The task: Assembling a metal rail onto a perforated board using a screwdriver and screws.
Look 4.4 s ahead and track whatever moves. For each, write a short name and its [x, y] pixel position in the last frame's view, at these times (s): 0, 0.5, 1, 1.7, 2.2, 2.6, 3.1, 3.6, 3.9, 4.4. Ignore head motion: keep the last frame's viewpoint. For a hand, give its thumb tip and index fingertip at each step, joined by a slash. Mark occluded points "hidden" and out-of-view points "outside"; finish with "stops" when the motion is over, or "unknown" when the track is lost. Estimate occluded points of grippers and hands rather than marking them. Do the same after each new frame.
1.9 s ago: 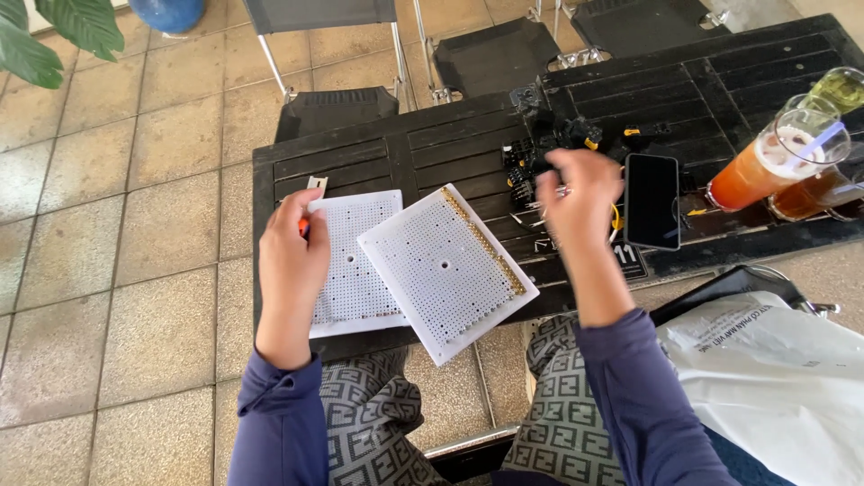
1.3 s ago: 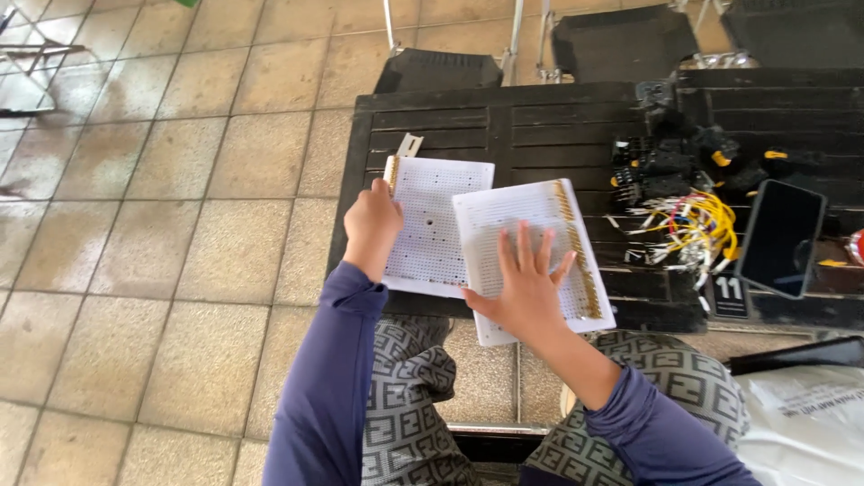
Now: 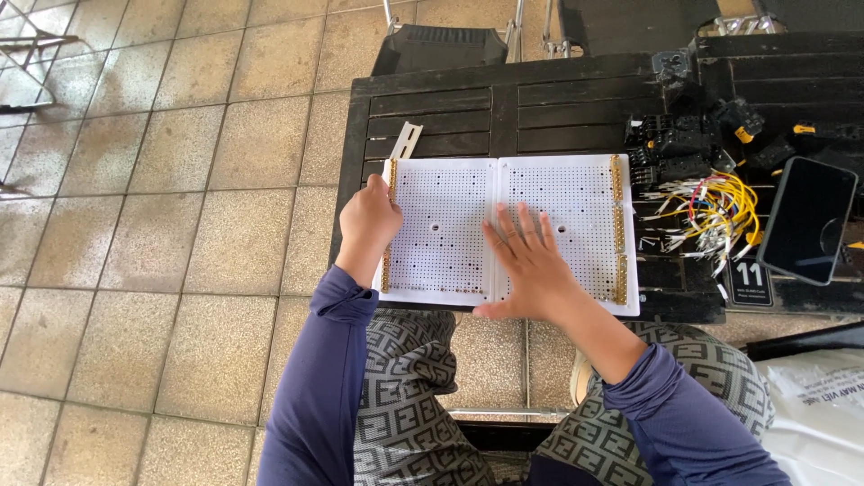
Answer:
slotted metal rail: [405, 142] [405, 142] [380, 193] [380, 175] [333, 155] [421, 126] [516, 122] [593, 118] [585, 169] [562, 165]
orange and blue screwdriver: hidden hidden hidden hidden [322, 192] [334, 192] [352, 192] [377, 192] [383, 205] [389, 217]
left hand: [390, 208]/[383, 197] [391, 210]/[382, 197] [371, 201]/[368, 187] [363, 228]/[353, 208] [340, 204]/[323, 189] [397, 154]/[393, 129] [510, 128]/[533, 113] [411, 178]/[393, 142] [412, 203]/[378, 186] [396, 219]/[389, 197]
right hand: [471, 319]/[484, 227] [483, 317]/[481, 229] [478, 316]/[472, 232] [479, 318]/[460, 250] [479, 317]/[461, 250] [504, 294]/[498, 224] [578, 183]/[618, 142] [621, 206]/[624, 201] [620, 231]/[639, 233] [612, 229]/[627, 221]

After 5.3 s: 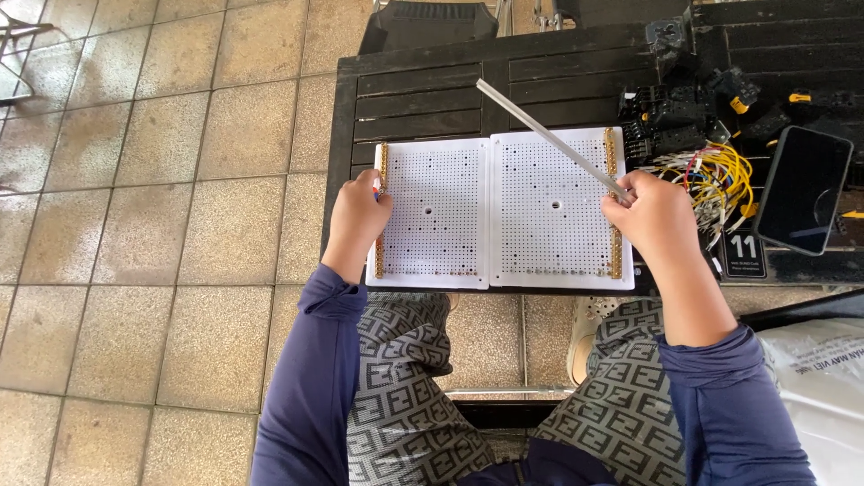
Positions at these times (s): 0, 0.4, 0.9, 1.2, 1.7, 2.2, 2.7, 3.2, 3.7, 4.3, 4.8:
slotted metal rail: [553, 140] [556, 144] [556, 142] [556, 143] [561, 139] [479, 187] [478, 217] [478, 205] [480, 215] [486, 234] [485, 236]
orange and blue screwdriver: [378, 194] [379, 197] [379, 195] [379, 196] [376, 203] [372, 213] [345, 268] [348, 226] [364, 230] [370, 243] [372, 242]
left hand: [384, 200]/[375, 176] [383, 202]/[375, 175] [383, 197]/[378, 179] [382, 200]/[375, 174] [387, 188]/[368, 157] [410, 202]/[392, 175] [372, 219]/[370, 220] [375, 221]/[377, 206] [382, 229]/[386, 229] [393, 249]/[391, 250] [395, 253]/[401, 240]
right hand: [606, 201]/[617, 192] [605, 200]/[618, 193] [608, 201]/[616, 203] [606, 200]/[617, 205] [601, 197]/[621, 182] [540, 213]/[557, 207] [543, 231]/[540, 208] [552, 212]/[551, 212] [545, 220]/[547, 219] [545, 250]/[544, 244] [543, 256]/[545, 250]

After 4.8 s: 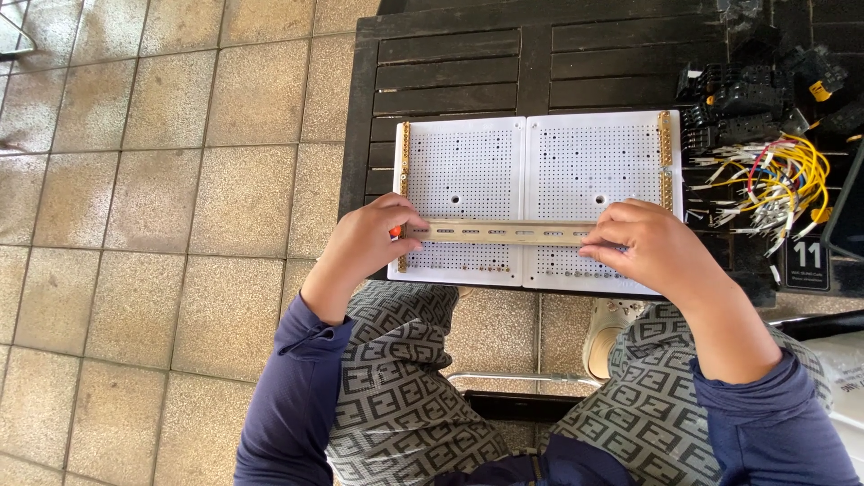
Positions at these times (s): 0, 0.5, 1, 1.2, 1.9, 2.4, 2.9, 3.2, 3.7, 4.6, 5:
slotted metal rail: [521, 232] [523, 232] [537, 232] [536, 233] [537, 232] [534, 236] [553, 239] stops
orange and blue screwdriver: [396, 232] [396, 231] [397, 228] [396, 230] [399, 228] [399, 229] [338, 193] [373, 192] [455, 217] [554, 219] [560, 223]
small metal screw: hidden hidden hidden hidden hidden hidden hidden [693, 213] [705, 190] [639, 193] [636, 191]
left hand: [420, 245]/[427, 231] [419, 246]/[430, 219] [423, 242]/[432, 219] [423, 243]/[431, 216] [424, 241]/[432, 218] [423, 248]/[430, 218] [353, 198]/[355, 145] [371, 169]/[346, 132] [458, 209]/[441, 171] [527, 233]/[510, 230] [540, 237]/[524, 236]
right hand: [584, 257]/[586, 249] [592, 257]/[592, 243] [630, 255]/[626, 226] [630, 256]/[626, 225] [628, 254]/[626, 228] [628, 251]/[632, 232] [772, 212]/[769, 205] [709, 220]/[707, 220] [700, 205]/[707, 202] [655, 198]/[649, 193] [651, 195]/[645, 192]

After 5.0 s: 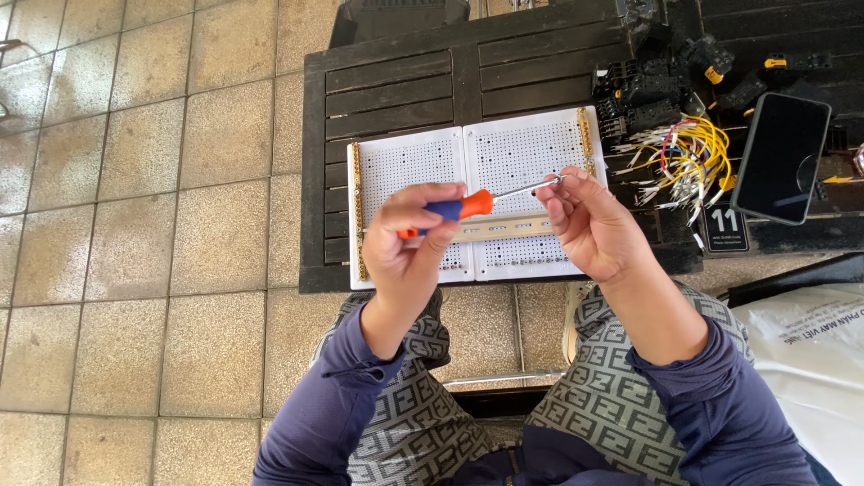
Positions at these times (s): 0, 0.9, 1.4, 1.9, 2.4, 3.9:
slotted metal rail: [482, 229] [494, 229] [428, 234] [402, 235] [402, 236] [505, 227]
orange and blue screwdriver: [466, 207] [488, 206] [507, 197] [530, 198] [530, 200] [523, 192]
small metal screw: [559, 178] [528, 218] [523, 223] hidden hidden [536, 223]
left hand: [452, 221]/[436, 221] [498, 212]/[492, 178] [520, 206]/[523, 170] [537, 204]/[557, 166] [546, 204]/[562, 161] [525, 179]/[510, 200]
right hand: [571, 180]/[566, 178] [534, 220]/[533, 219] [530, 223]/[529, 219] [533, 221]/[542, 223] [539, 225]/[545, 211] [541, 232]/[541, 221]

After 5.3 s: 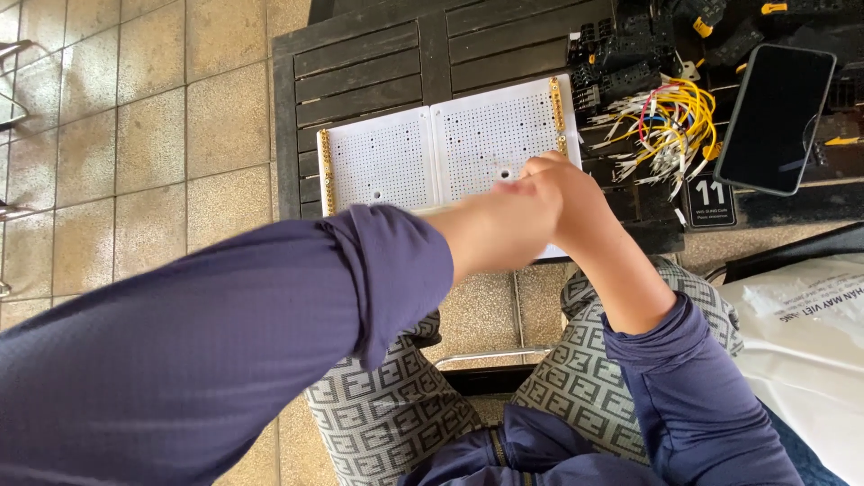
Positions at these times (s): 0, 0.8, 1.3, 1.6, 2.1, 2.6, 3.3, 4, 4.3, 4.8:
slotted metal rail: hidden [526, 205] [530, 205] [436, 217] [521, 203] hidden hidden [497, 204] [528, 203] [515, 203]
orange and blue screwdriver: [513, 188] hidden hidden [485, 196] hidden hidden hidden [478, 199] hidden hidden
left hand: [530, 222]/[508, 232] [498, 196]/[487, 200] [497, 199]/[488, 214] [510, 210]/[494, 215] [486, 195]/[489, 201] [517, 202]/[506, 210] [549, 225]/[532, 217] [477, 187]/[464, 178] [476, 195]/[471, 211] [497, 192]/[469, 181]
right hand: [523, 204]/[524, 193] [525, 208]/[525, 205] [526, 203]/[528, 205] [536, 202]/[526, 207] [518, 209]/[521, 204] [535, 199]/[528, 191] [517, 210]/[516, 180] [537, 217]/[536, 185] [537, 215]/[537, 192] [514, 213]/[513, 193]

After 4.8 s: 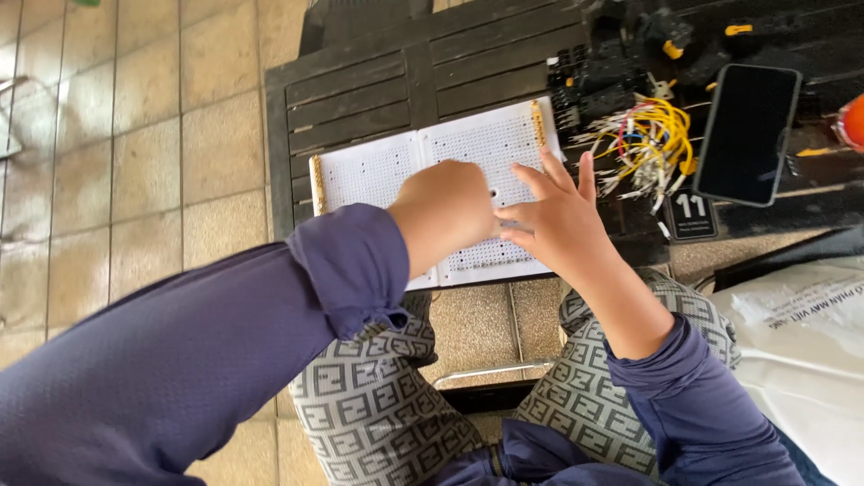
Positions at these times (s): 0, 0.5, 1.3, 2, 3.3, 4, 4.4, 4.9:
slotted metal rail: [505, 224] [509, 224] [477, 233] hidden hidden [461, 236] hidden hidden
left hand: [486, 215]/[460, 205] [491, 220]/[467, 217] [454, 211]/[448, 216] [468, 233]/[468, 239] [488, 214]/[478, 228] [468, 225]/[454, 215] [483, 241]/[471, 235] [468, 213]/[468, 221]
right hand: [504, 234]/[503, 214] [506, 228]/[501, 221] [505, 233]/[499, 224] [506, 228]/[504, 223] [508, 228]/[518, 203] [502, 235]/[504, 224] [496, 228]/[509, 207] [504, 226]/[512, 212]

